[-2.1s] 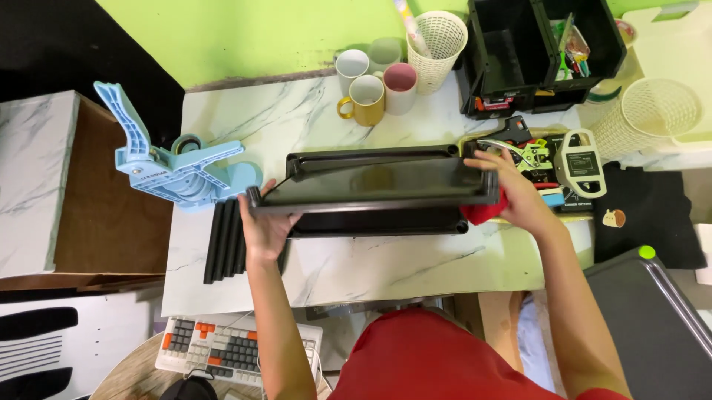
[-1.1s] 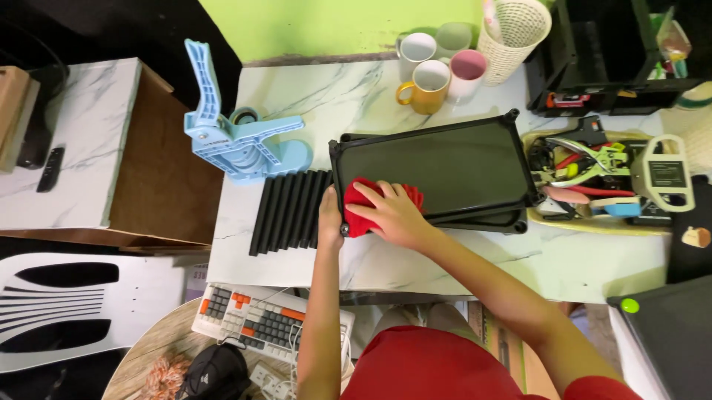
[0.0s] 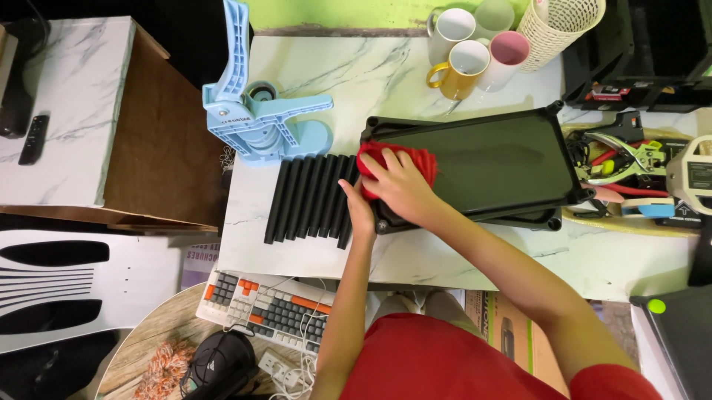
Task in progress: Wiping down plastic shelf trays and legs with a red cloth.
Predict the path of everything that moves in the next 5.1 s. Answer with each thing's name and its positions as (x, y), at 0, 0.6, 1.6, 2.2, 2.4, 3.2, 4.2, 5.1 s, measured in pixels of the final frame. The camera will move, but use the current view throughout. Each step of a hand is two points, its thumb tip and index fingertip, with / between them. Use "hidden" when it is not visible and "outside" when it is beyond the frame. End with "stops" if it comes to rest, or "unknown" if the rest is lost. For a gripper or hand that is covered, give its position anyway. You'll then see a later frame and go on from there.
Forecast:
red cloth: (398, 167) (400, 165) (483, 146) (449, 170) (433, 204) (450, 214) (538, 167) (600, 161)
left hand: (341, 180)/(365, 166) (365, 174)/(373, 172) (374, 176)/(372, 168) (374, 173)/(371, 166) (373, 172)/(372, 165) (376, 169)/(372, 164) stops
right hand: (376, 184)/(369, 173) (373, 167)/(373, 155) (464, 122)/(475, 115) (419, 171)/(427, 149) (411, 218)/(401, 200) (424, 237)/(421, 233) (515, 161)/(523, 141) (617, 133)/(630, 134)

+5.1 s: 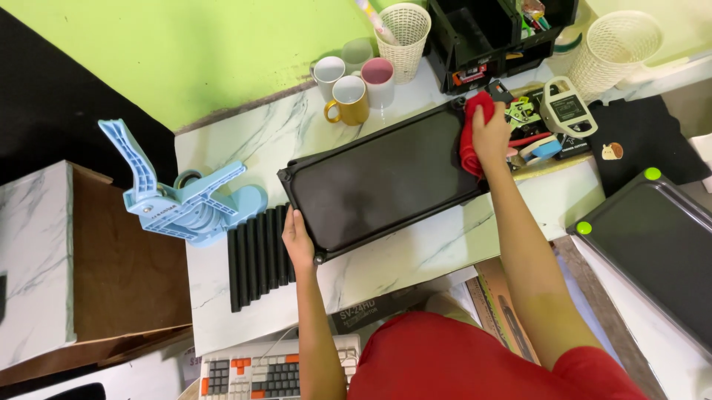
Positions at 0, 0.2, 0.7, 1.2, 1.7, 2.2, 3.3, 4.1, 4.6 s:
red cloth: (476, 133) (516, 127) outside outside outside outside outside outside outside
black plastic shelf tray: (386, 178) (393, 169) (546, 197) (684, 257) (703, 267) outside outside outside outside
left hand: (297, 211)/(296, 203) (293, 206)/(291, 193) (357, 167)/(378, 148) (494, 187)/(517, 159) (540, 202)/(562, 176) (573, 210)/(600, 176) (648, 261)/(649, 234) (668, 232)/(661, 222) (636, 245)/(632, 225)
right hand: (475, 108)/(487, 104) (531, 98)/(523, 95) outside outside outside outside outside outside outside

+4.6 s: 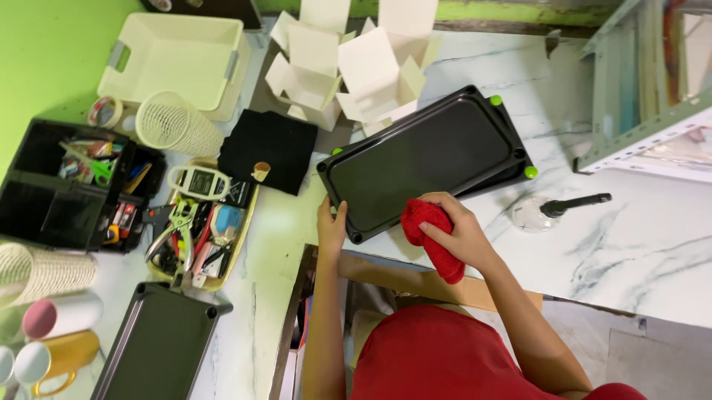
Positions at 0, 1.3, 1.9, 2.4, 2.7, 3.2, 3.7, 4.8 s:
red cloth: (432, 236) outside outside outside outside outside outside (154, 349)
black plastic shelf tray: (421, 163) (392, 205) stops
black plastic shelf tray: (159, 347) (159, 347) (208, 374) (202, 377) (202, 377) (197, 380) (198, 380) (189, 382)
left hand: (344, 202)/(332, 192) outside outside outside outside outside outside outside
right hand: (423, 225)/(423, 201) (242, 378)/(228, 375) outside outside outside outside outside (163, 358)/(128, 347)

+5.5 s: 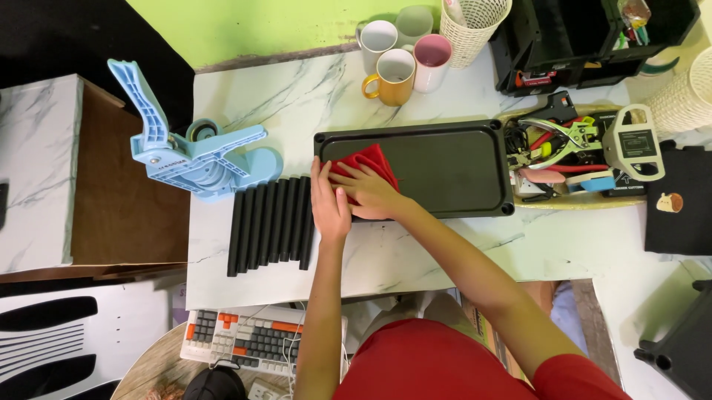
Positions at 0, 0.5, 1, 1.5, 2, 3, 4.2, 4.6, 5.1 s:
red cloth: (367, 171) (443, 177) (404, 184) (476, 191) (485, 179) (420, 136) (518, 148) (527, 196) (547, 242)
black plastic shelf tray: (413, 171) (416, 173) (419, 169) (415, 166) (413, 169) (421, 171) (412, 165) (417, 189) (423, 236)
left hand: (339, 183)/(326, 162) (349, 183)/(337, 173) (349, 177)/(344, 170) (349, 180)/(341, 169) (430, 193)/(423, 161) (430, 200)/(415, 166) (319, 165)/(304, 156) (285, 199)/(299, 198) (299, 231)/(315, 247)
right hand: (341, 205)/(330, 184) (428, 209)/(420, 181) (396, 189)/(409, 181) (474, 211)/(483, 188) (482, 196)/(493, 174) (409, 161)/(405, 133) (533, 135)/(525, 128) (554, 186)/(544, 165) (555, 223)/(530, 216)

